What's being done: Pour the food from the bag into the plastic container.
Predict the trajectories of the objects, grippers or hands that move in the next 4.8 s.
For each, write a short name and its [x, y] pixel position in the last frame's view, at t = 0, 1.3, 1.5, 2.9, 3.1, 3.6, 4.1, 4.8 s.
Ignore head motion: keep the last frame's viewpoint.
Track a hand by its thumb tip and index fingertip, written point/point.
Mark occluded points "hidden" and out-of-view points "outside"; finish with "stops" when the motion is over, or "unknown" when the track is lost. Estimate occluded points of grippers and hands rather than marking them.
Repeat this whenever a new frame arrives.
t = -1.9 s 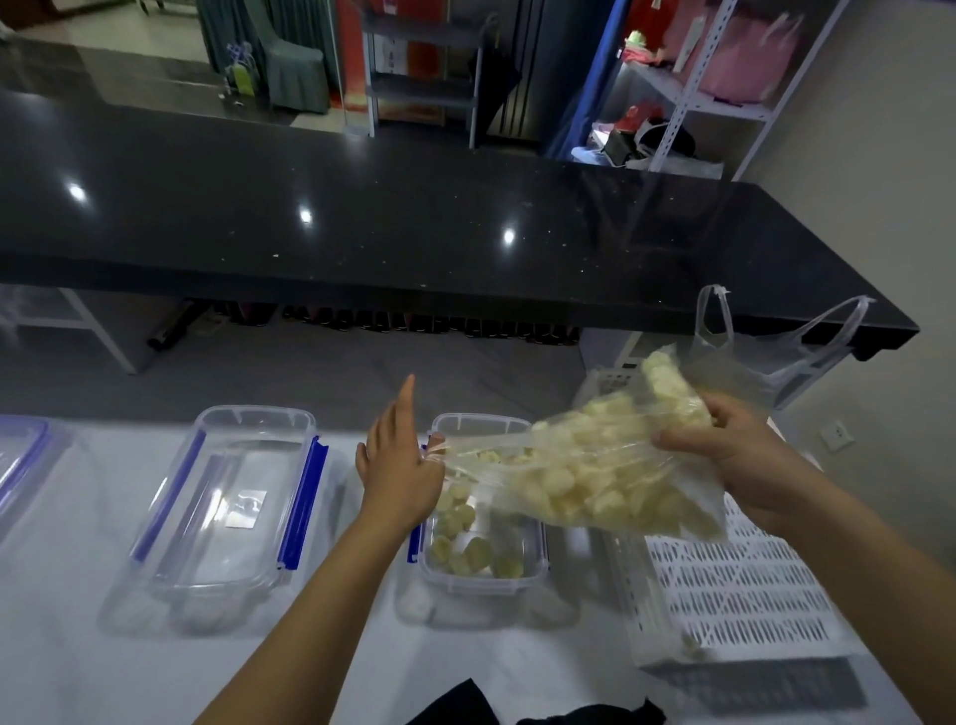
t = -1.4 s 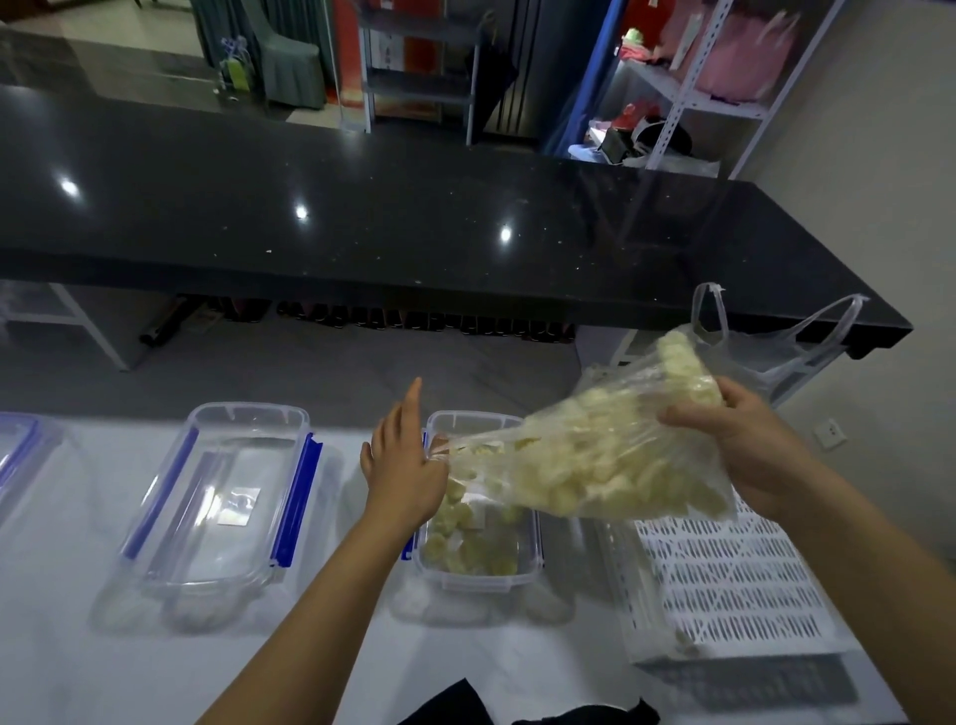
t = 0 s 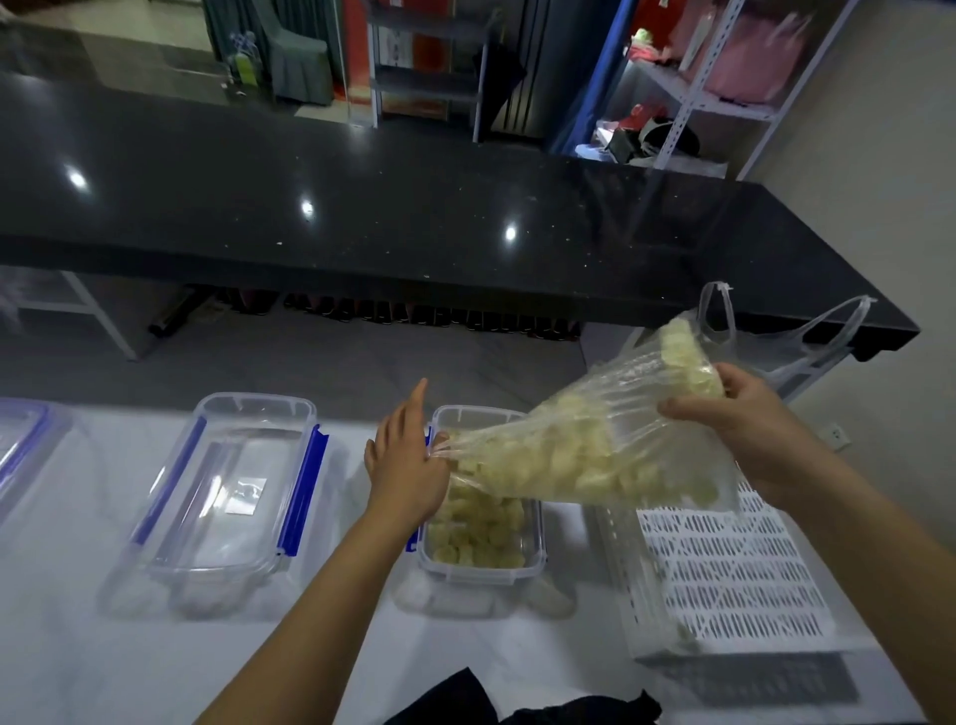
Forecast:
clear plastic bag of pale round food pieces: [605, 437] [599, 436] [581, 434] [515, 434] [521, 415] [522, 375] [531, 346] [566, 322]
left hand: [441, 429]/[419, 377] [450, 442]/[425, 394] [443, 452]/[424, 413] [459, 350]/[469, 334] [453, 324]/[460, 304] [447, 270]/[450, 260] [454, 237]/[459, 231] [487, 223]/[491, 220]
right hand: [656, 409]/[664, 384] [648, 409]/[662, 379] [615, 423]/[635, 393] [599, 409]/[606, 414] [617, 369]/[621, 372] [635, 311]/[640, 307] [654, 280]/[662, 279] [719, 253]/[725, 239]

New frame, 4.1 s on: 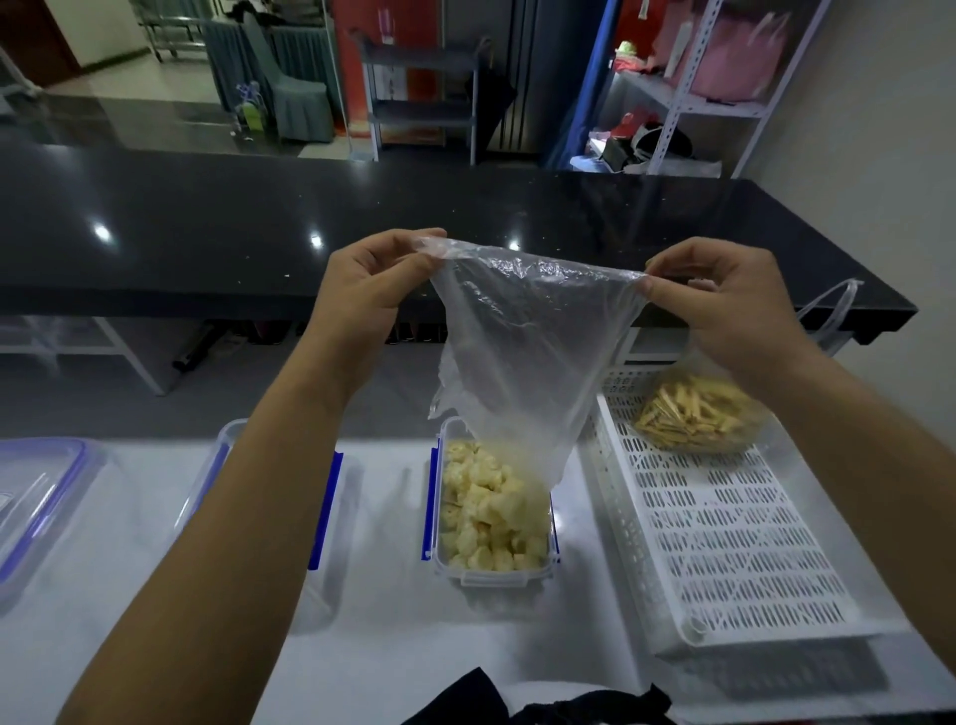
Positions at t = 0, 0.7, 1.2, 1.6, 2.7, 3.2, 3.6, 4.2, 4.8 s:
clear plastic bag of pale round food pieces: [526, 353] [557, 327] [641, 335] [845, 426] [738, 523] stops
clear blue-latched container of pale round food: [493, 504] [493, 504] [493, 504] [493, 504] [493, 504] [493, 504] [486, 471] [495, 504] [483, 514]
left hand: [440, 256]/[446, 250] [466, 241]/[471, 237] [566, 299]/[570, 264] [804, 408]/[805, 407] [590, 555]/[551, 509] [448, 471]/[435, 481] [443, 431]/[459, 450] [426, 473]/[454, 459] [417, 511]/[430, 473]
right hand: [631, 280]/[637, 279] [685, 250]/[689, 236] [840, 275]/[849, 266] outside [714, 500]/[688, 470] [563, 452]/[544, 479] [541, 415]/[526, 445] [540, 438]/[528, 467] [525, 481]/[511, 473]

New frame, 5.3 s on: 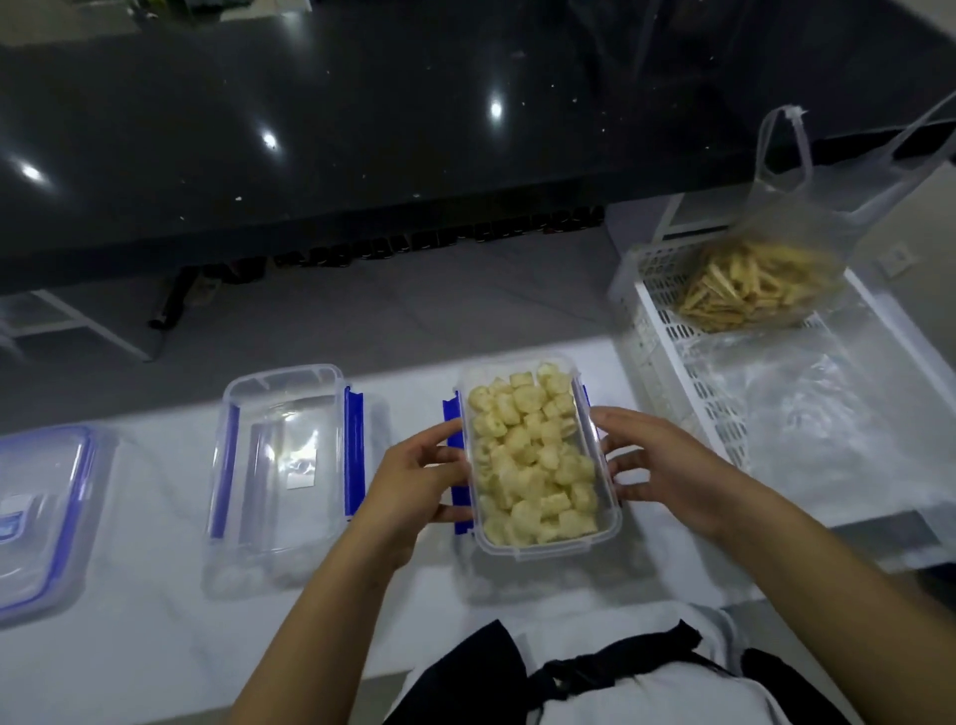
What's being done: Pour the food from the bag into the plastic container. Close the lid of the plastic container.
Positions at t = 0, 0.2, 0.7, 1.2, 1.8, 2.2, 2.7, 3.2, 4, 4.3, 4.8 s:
clear blue-latched container of pale round food: [535, 457] [545, 441] [544, 434] [535, 428] stops
clear lid with blue rim and label: [22, 520] [22, 520] [22, 520] [22, 520] [22, 520] [22, 520] [20, 521] outside [454, 472] [540, 421] [547, 425]
left hand: [468, 466]/[469, 421] [483, 462]/[482, 415] [481, 450]/[486, 410] [536, 478]/[483, 400] [257, 638]/[156, 574] outside outside outside [399, 596]/[377, 478] [537, 536]/[493, 433] [546, 522]/[509, 443]
right hand: [586, 415]/[573, 431] [597, 398]/[583, 407] [593, 400]/[584, 411] [590, 473]/[596, 392] [328, 587]/[317, 482] outside/[16, 541] outside/[17, 526] outside [425, 611]/[487, 492] [561, 531]/[580, 420] [579, 526]/[587, 428]

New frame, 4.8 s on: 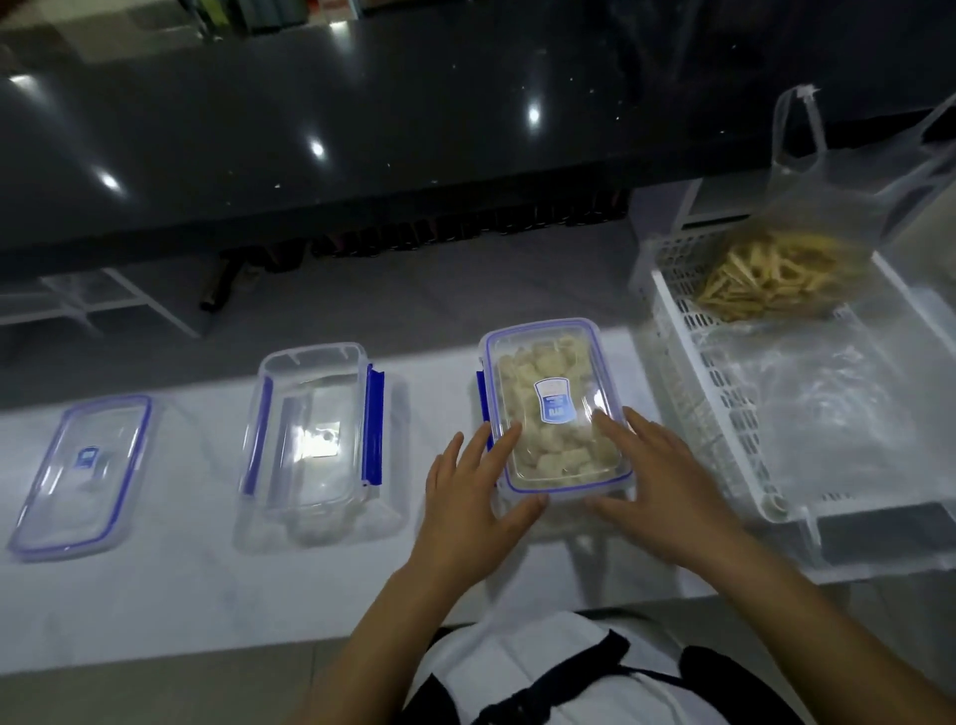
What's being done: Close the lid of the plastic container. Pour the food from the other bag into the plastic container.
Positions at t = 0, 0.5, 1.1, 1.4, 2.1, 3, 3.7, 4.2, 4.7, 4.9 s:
clear blue-latched container of pale round food: [550, 419] [550, 419] [546, 424] [535, 418] [527, 458] [536, 412] [538, 410] [559, 368] stops
clear lid with blue rim and label: [556, 404] [550, 408] [546, 417] [535, 410] [524, 449] [535, 401] [538, 400] [558, 364] stops
left hand: [548, 493]/[516, 417] [502, 408]/[468, 394] [506, 414]/[488, 381] [496, 405]/[478, 371] [477, 459]/[451, 411] [489, 415]/[465, 365] [500, 410]/[479, 367] [611, 302]/[600, 182] [830, 110]/outside [912, 89]/outside
right hand: [581, 499]/[594, 407] [516, 398]/[515, 349] [514, 404]/[516, 357] [502, 397]/[502, 352] [571, 461]/[582, 435] [590, 403]/[589, 375] [596, 396]/[596, 369] [822, 260]/[886, 191] outside/[946, 98] [924, 79]/[921, 80]

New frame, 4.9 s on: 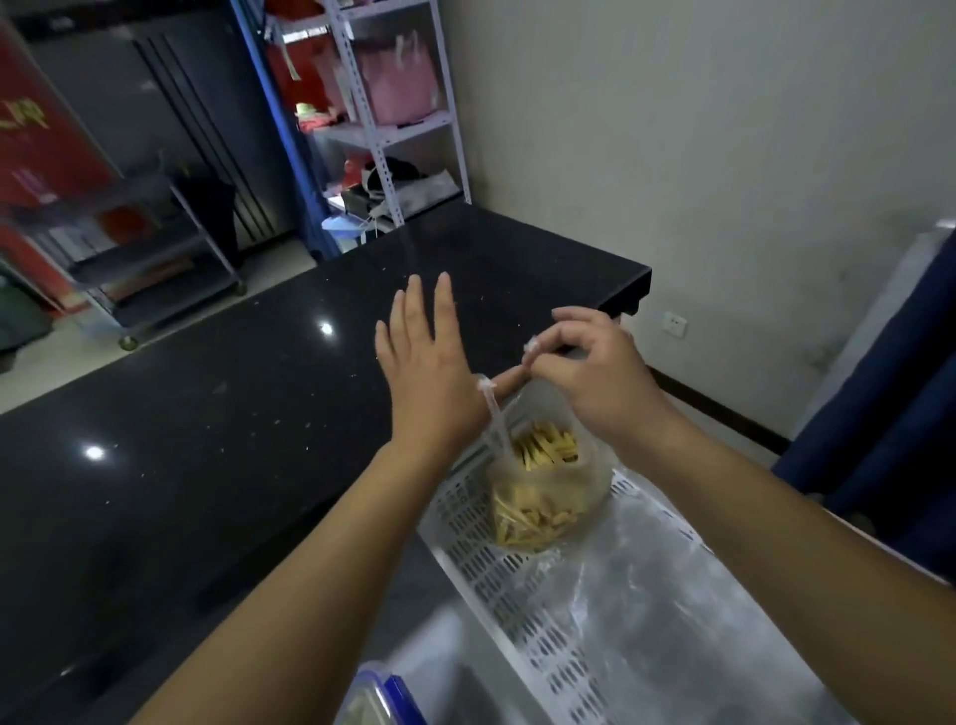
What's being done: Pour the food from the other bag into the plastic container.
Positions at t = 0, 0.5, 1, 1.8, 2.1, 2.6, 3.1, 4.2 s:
clear handled bag of yellow food sticks: [544, 474] [553, 480] [520, 527] outside outside outside outside outside
left hand: [524, 360]/[437, 272] [576, 340]/[474, 249] [491, 309]/[324, 170] unknown
right hand: [525, 358]/[522, 361] [564, 390]/[541, 380] [558, 631]/[616, 545] unknown

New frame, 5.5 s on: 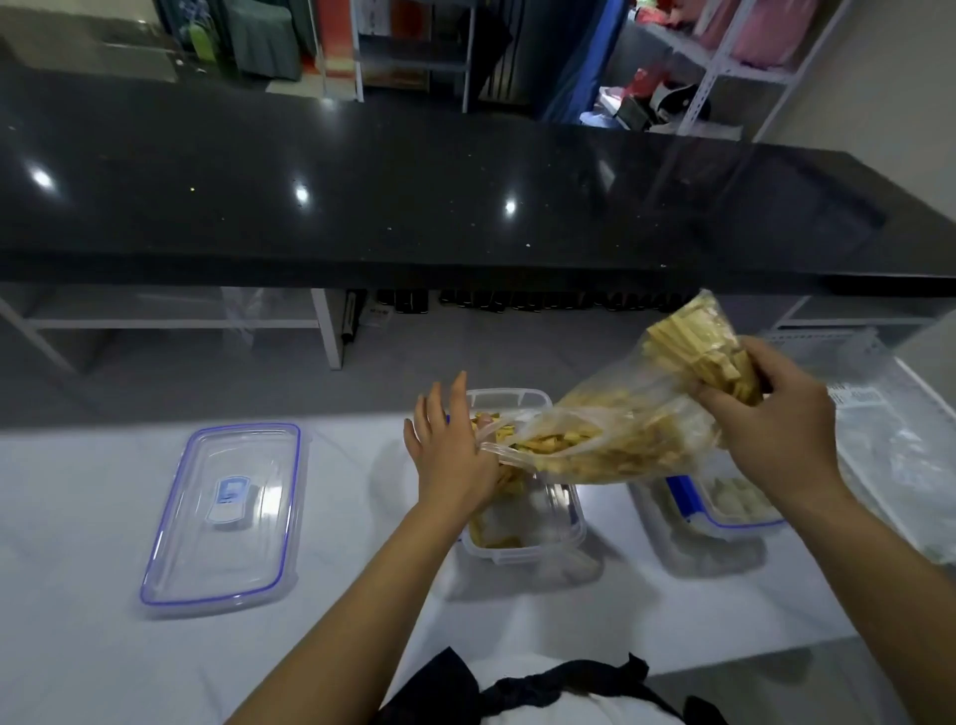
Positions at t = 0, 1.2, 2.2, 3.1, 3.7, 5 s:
clear handled bag of yellow food sticks: [639, 413] [613, 386] [624, 380] [595, 383] [550, 361] [479, 385]
left hand: [485, 423]/[460, 372] [464, 405]/[429, 361] [474, 397]/[455, 361] [521, 312]/[521, 280] [504, 253]/[505, 245] [511, 274]/[529, 281]
right hand: [690, 384]/[703, 353] [656, 344]/[665, 309] [670, 326]/[681, 294] [596, 326]/[599, 276] [616, 347]/[620, 329] [532, 407]/[501, 354]

